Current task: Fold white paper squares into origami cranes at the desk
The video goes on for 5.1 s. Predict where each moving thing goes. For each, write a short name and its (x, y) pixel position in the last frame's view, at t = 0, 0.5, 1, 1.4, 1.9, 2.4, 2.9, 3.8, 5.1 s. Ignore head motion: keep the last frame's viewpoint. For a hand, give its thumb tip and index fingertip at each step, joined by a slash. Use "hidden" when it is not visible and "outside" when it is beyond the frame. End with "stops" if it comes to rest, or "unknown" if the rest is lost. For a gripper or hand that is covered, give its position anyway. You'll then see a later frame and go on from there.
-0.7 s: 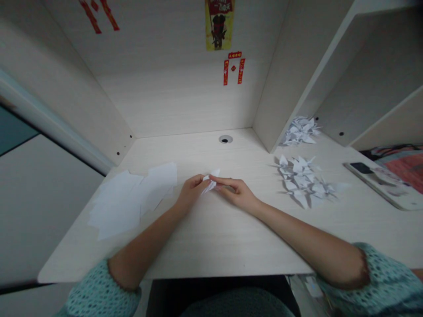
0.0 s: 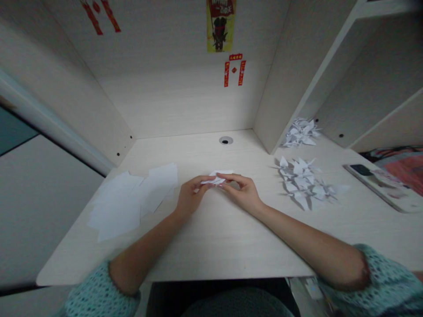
left hand: (213, 184)/(215, 179) (212, 184)/(213, 182) (213, 184)/(213, 182) (214, 185)/(214, 182) (214, 184)/(215, 184) (215, 186)/(214, 185) (215, 185)/(213, 183) (211, 183)/(208, 184) (215, 183)/(213, 179)
right hand: (220, 186)/(218, 175) (220, 186)/(216, 177) (220, 186)/(217, 177) (221, 183)/(217, 177) (221, 185)/(219, 184) (223, 182)/(220, 183) (224, 182)/(220, 182) (224, 181)/(222, 180) (222, 181)/(220, 178)

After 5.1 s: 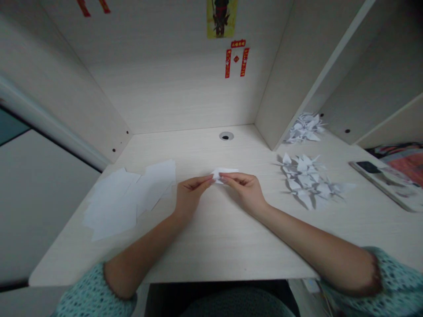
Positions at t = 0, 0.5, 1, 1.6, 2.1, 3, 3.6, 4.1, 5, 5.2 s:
partly folded white origami paper: (219, 174) (220, 174) (220, 174) (218, 177) (221, 176) (222, 176) (220, 184) (215, 178) stops
left hand: (214, 182)/(213, 177) (215, 182)/(213, 175) (214, 182)/(213, 174) (219, 185)/(215, 174) (217, 183)/(213, 170) (217, 184)/(215, 174) (218, 184)/(219, 184) (216, 181)/(213, 183) (213, 183)/(195, 159) (214, 185)/(210, 167)
right hand: (222, 179)/(220, 175) (223, 179)/(221, 174) (223, 177)/(222, 174) (222, 181)/(235, 182) (223, 178)/(239, 183) (226, 178)/(238, 183) (226, 181)/(226, 181) (218, 187)/(216, 181) stops

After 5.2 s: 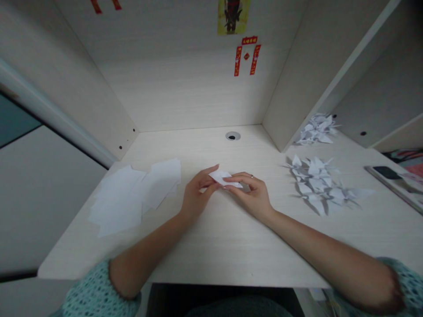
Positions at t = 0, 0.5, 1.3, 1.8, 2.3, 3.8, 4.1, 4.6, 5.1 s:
left hand: (221, 185)/(217, 166) (220, 184)/(223, 180) (219, 183)/(222, 182) (221, 185)/(222, 180) (219, 182)/(220, 181) (219, 181)/(218, 180) stops

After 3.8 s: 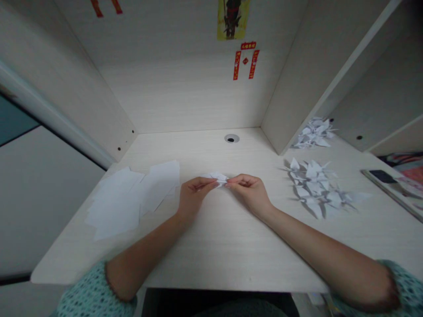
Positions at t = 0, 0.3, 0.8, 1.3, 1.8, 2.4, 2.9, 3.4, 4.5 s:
left hand: (217, 184)/(216, 182) (216, 183)/(214, 181) (216, 183)/(214, 182) (216, 181)/(213, 183) (216, 183)/(214, 184) (216, 181)/(211, 185) (215, 181)/(212, 183) (217, 181)/(213, 183) (216, 181)/(198, 176)

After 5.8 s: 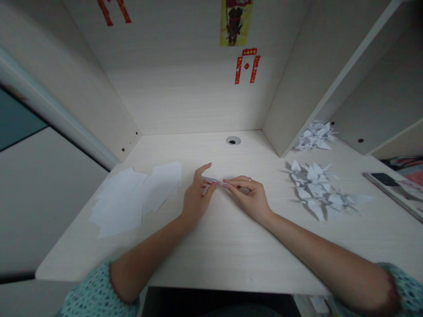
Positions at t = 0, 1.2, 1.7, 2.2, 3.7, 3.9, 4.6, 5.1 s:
left hand: (216, 184)/(209, 166) (217, 186)/(221, 182) (216, 184)/(218, 181) (215, 184)/(217, 181) (217, 184)/(218, 181) (217, 184)/(218, 180) (218, 183)/(217, 179) (217, 182)/(215, 176)

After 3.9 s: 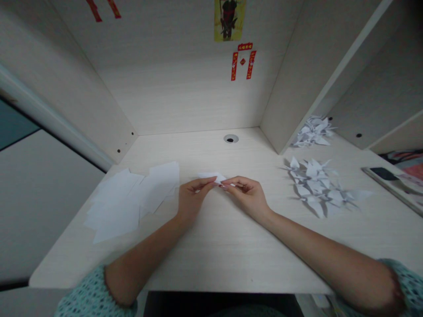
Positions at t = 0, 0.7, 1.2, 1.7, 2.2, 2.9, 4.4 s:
left hand: (215, 183)/(216, 179) (216, 183)/(215, 178) (215, 181)/(213, 175) (214, 181)/(213, 175) (219, 186)/(200, 168) (217, 181)/(206, 166) (212, 184)/(215, 172)
right hand: (223, 188)/(222, 185) (224, 185)/(224, 184) (224, 186)/(224, 182) (223, 185)/(223, 183) (225, 185)/(228, 186) (224, 185)/(229, 173) (223, 190)/(217, 180)

